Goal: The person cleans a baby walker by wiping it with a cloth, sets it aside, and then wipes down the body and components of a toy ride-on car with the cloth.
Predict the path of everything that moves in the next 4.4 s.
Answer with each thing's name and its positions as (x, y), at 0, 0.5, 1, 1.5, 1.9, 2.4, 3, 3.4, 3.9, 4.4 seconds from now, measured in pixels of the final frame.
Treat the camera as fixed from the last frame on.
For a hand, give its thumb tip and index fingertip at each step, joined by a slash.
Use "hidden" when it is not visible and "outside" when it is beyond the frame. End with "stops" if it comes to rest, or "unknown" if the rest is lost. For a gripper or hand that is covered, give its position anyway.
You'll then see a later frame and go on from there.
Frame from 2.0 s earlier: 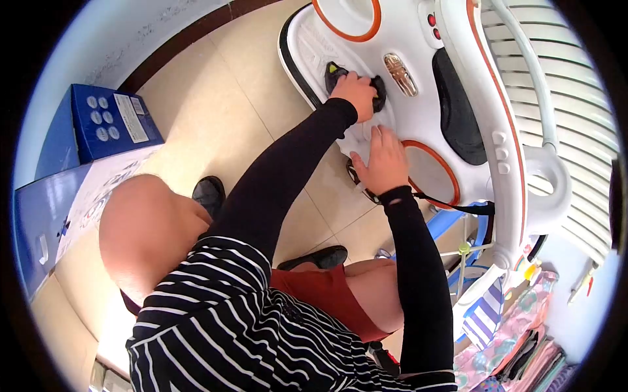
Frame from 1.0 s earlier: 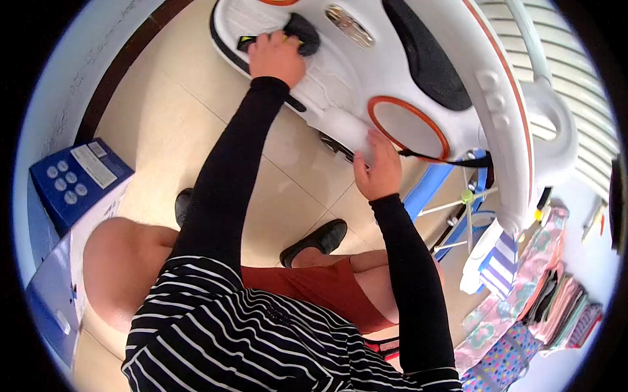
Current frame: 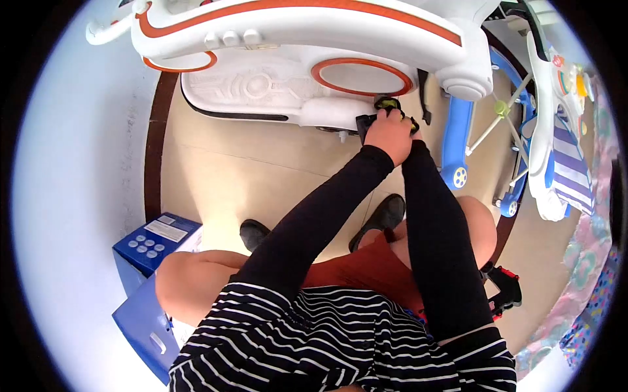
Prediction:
dark gray and green cleaning cloth: (385, 114) (291, 103) (343, 98) (383, 136) (375, 131) (359, 134) (363, 156) (363, 99) (374, 110) hidden
left hand: (405, 137)/(402, 129) (288, 112)/(283, 102) (355, 122)/(351, 107) (367, 121)/(374, 113) (355, 136)/(352, 114) (328, 120)/(336, 104) (352, 121)/(349, 133) (314, 92)/(311, 91) (321, 96)/(316, 93) (318, 97)/(314, 93)
right hand: (402, 115)/(393, 112) (383, 114)/(375, 113) (383, 114)/(377, 113) (412, 117)/(405, 122) (396, 125)/(385, 122) (360, 149)/(368, 125) (370, 135)/(372, 133) (353, 104)/(375, 100) (377, 103)/(381, 110) (362, 103)/(374, 105)

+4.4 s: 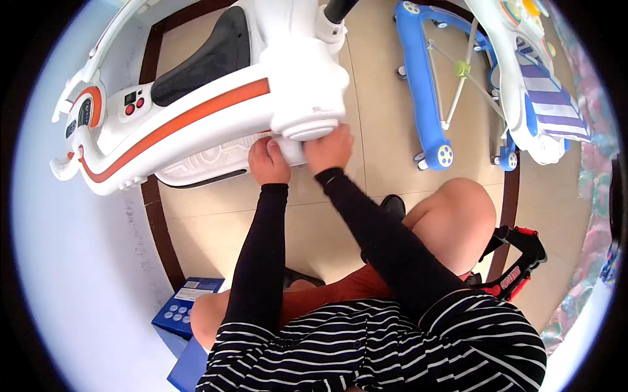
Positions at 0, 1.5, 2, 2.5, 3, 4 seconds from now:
dark gray and green cleaning cloth: hidden (252, 157) (279, 167) (264, 136) (273, 126) (263, 135)
black safety strap: (298, 131) (298, 131) (300, 126) hidden hidden (297, 100)
left hand: (273, 142)/(270, 139) (243, 164)/(231, 159) (287, 170)/(273, 160) (302, 126)/(294, 109) (308, 115)/(300, 111) (298, 125)/(287, 117)
right hand: (315, 131)/(328, 127) (257, 143)/(257, 149) (303, 120)/(321, 111) (384, 36)/(377, 32) (334, 40)/(337, 31) (308, 116)/(326, 74)

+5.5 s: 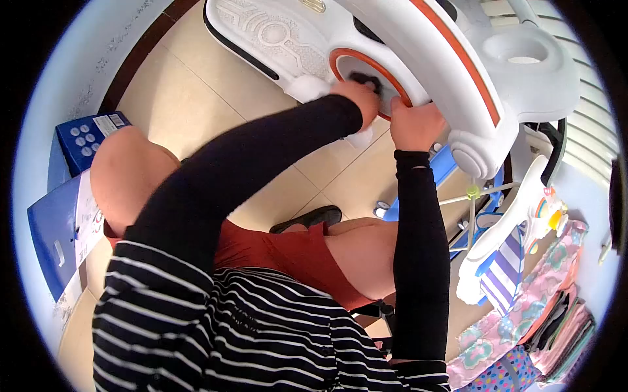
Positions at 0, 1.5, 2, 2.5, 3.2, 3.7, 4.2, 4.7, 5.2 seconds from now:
dark gray and green cleaning cloth: (364, 82) (377, 93) (319, 62) (341, 61) (280, 68) (303, 37) (298, 77) (365, 80) (340, 67)
left hand: (365, 105)/(368, 95) (384, 90)/(385, 83) (351, 75)/(347, 67) (338, 95)/(340, 85) (258, 53)/(275, 48) (320, 73)/(333, 60) (304, 68)/(307, 66) (364, 60)/(364, 51) (348, 109)/(346, 83)
right hand: (394, 94)/(410, 93) (380, 89)/(415, 88) (379, 82)/(407, 76) (371, 73)/(386, 75) (371, 75)/(400, 64) (380, 84)/(392, 81) (381, 81)/(390, 79) (392, 89)/(395, 77) (407, 88)/(405, 71)

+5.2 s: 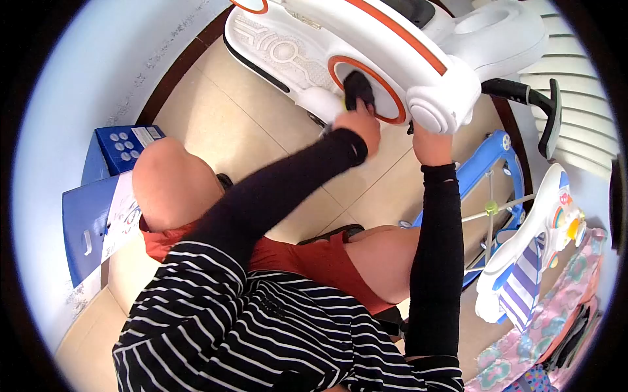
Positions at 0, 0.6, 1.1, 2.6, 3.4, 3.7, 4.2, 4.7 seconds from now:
dark gray and green cleaning cloth: (358, 92) (373, 112) (280, 78) (258, 35) (311, 62) (290, 44) (327, 69) (329, 75)
black safety strap: (410, 127) (407, 120) (405, 113) stops
left hand: (367, 131)/(365, 107) (388, 128)/(391, 116) (261, 69)/(281, 58) (285, 45)/(275, 37) (328, 82)/(326, 77) (285, 33)/(282, 36) (324, 59)/(325, 62) (333, 63)/(331, 62)
right hand: (416, 108)/(413, 93) (408, 107)/(419, 81) (418, 117)/(435, 115) (324, 120)/(320, 92) (323, 121)/(320, 94) (324, 123)/(322, 95) (329, 127)/(325, 99) (330, 130)/(329, 104)

